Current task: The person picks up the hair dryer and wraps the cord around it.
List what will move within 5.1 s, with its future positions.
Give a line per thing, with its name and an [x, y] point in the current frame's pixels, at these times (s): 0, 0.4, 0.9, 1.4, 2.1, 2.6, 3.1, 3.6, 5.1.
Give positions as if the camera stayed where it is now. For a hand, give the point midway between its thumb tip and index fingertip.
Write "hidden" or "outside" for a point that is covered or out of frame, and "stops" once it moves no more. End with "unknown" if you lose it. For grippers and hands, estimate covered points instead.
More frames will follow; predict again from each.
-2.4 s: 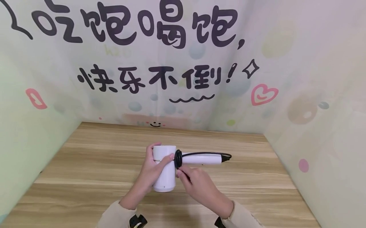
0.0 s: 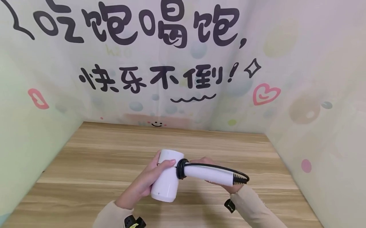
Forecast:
white hair dryer with black cord: [174, 172] [174, 177] [177, 182] [175, 181] [175, 174] [174, 172] [174, 174] [178, 165] hidden
left hand: [172, 157] [175, 161] [181, 167] [179, 164] [179, 158] [174, 156] [173, 159] [169, 164] unknown
right hand: [189, 171] [190, 174] [194, 169] [192, 169] [190, 170] [183, 170] [181, 170] [186, 163] unknown

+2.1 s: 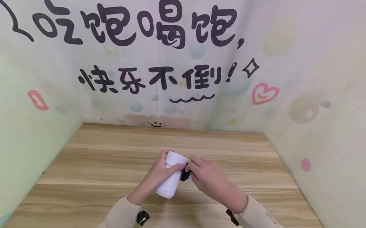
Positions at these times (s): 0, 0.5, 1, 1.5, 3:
white hair dryer with black cord: [174, 174] [174, 172] [173, 174] [177, 165] hidden
left hand: [178, 157] [173, 156] [172, 159] [169, 164] unknown
right hand: [189, 170] [182, 170] [181, 170] [186, 162] unknown

